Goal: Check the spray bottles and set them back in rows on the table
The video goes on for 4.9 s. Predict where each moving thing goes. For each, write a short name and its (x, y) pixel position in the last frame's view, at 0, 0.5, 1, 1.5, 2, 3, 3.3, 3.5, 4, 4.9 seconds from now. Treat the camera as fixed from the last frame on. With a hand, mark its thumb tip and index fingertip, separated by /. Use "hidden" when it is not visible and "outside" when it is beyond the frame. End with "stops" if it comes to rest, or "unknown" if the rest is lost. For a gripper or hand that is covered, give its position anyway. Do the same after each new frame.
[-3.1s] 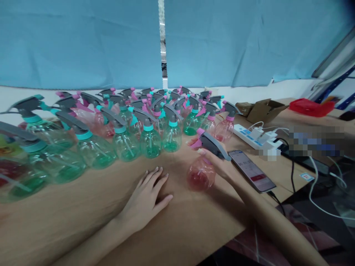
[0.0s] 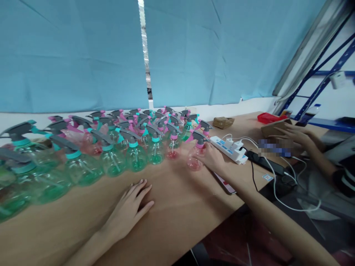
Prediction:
pink spray bottle: (196, 154) (156, 197) (156, 196) (150, 179) stops
left hand: (152, 203)/(151, 187) (162, 218)/(152, 184) (164, 220)/(160, 187) (146, 213)/(146, 187) (147, 212)/(147, 188) (148, 211)/(146, 192) stops
right hand: (195, 154)/(201, 147) (144, 207)/(159, 183) (140, 186)/(139, 173) (141, 167)/(143, 169) (138, 168)/(141, 170) (139, 170)/(135, 165) (140, 169)/(136, 166) (139, 169)/(136, 167) (139, 167)/(142, 169) (141, 168)/(139, 165)

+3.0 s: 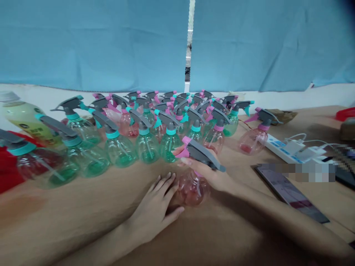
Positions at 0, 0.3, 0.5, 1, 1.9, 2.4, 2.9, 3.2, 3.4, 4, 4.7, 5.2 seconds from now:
right hand: (183, 161)/(177, 154) (185, 161)/(178, 156) (184, 161)/(178, 157) (186, 158)/(186, 161) (186, 160)/(182, 155) (185, 159)/(182, 156) (186, 160)/(187, 161) (186, 161)/(183, 156) (186, 162)/(182, 153) (186, 163)/(180, 150) (186, 160)/(188, 164) (186, 164)/(181, 148)

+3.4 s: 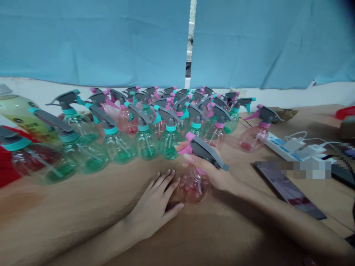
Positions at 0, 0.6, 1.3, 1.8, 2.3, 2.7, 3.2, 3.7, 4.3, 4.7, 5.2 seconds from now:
pink spray bottle: (197, 177) (197, 178) (198, 179) (197, 178) (197, 178) (197, 178) (199, 179) (198, 180) (202, 177) (243, 165) (237, 135)
left hand: (183, 206)/(179, 183) (183, 207)/(179, 183) (183, 207)/(179, 183) (183, 206)/(180, 182) (183, 206)/(179, 183) (183, 206)/(180, 183) (183, 207)/(180, 182) (182, 206)/(179, 182) (181, 203)/(178, 179) (180, 200)/(179, 177) (175, 197)/(176, 174)
right hand: (186, 159)/(182, 150) (186, 160)/(180, 147) (187, 157)/(188, 161) (186, 161)/(181, 145) (186, 160)/(180, 145) (186, 159)/(183, 152) (188, 157)/(184, 158) (187, 164)/(181, 149) (198, 178)/(200, 164) (247, 163)/(249, 160) (240, 126)/(245, 131)

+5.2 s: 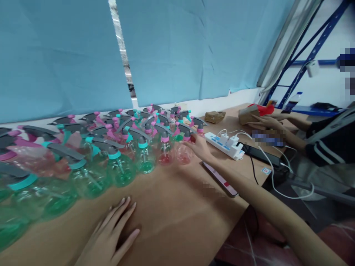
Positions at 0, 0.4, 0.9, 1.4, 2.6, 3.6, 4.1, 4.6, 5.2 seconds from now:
pink spray bottle: (199, 132) (199, 132) (198, 137) (206, 140) (104, 253) (116, 218) (116, 216) (117, 215) (118, 214)
right hand: (182, 140)/(188, 142) (179, 135)/(184, 136) (202, 133)/(204, 133) (208, 130)/(208, 130) outside/(36, 248) (83, 209)/(92, 210) (82, 208)/(88, 207) (88, 205)/(86, 200) (97, 206)/(83, 201)

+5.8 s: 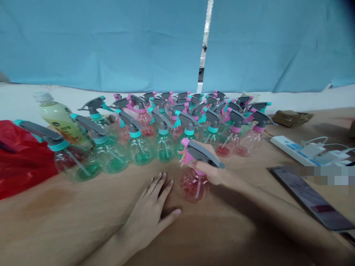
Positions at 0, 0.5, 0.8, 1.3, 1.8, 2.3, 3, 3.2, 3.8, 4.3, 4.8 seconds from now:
right hand: (191, 164)/(189, 164) (189, 165)/(177, 155) (190, 165)/(177, 154) (190, 166)/(178, 159) (191, 165)/(185, 163) (190, 163)/(181, 156) (189, 165)/(177, 153) (189, 165)/(177, 153) unknown

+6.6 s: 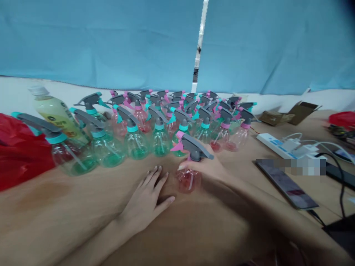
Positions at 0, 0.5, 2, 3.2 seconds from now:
pink spray bottle: (190, 169) (215, 169) (254, 136) (254, 136)
green spray bottle: (70, 151) (70, 151) (70, 151) (47, 187)
left hand: (172, 199)/(167, 175) (171, 193)/(169, 175) (193, 184)/(193, 171) (51, 178)/(45, 174)
right hand: (177, 164)/(177, 142) (219, 167)/(218, 160) (263, 144)/(263, 142) (100, 219)/(108, 200)

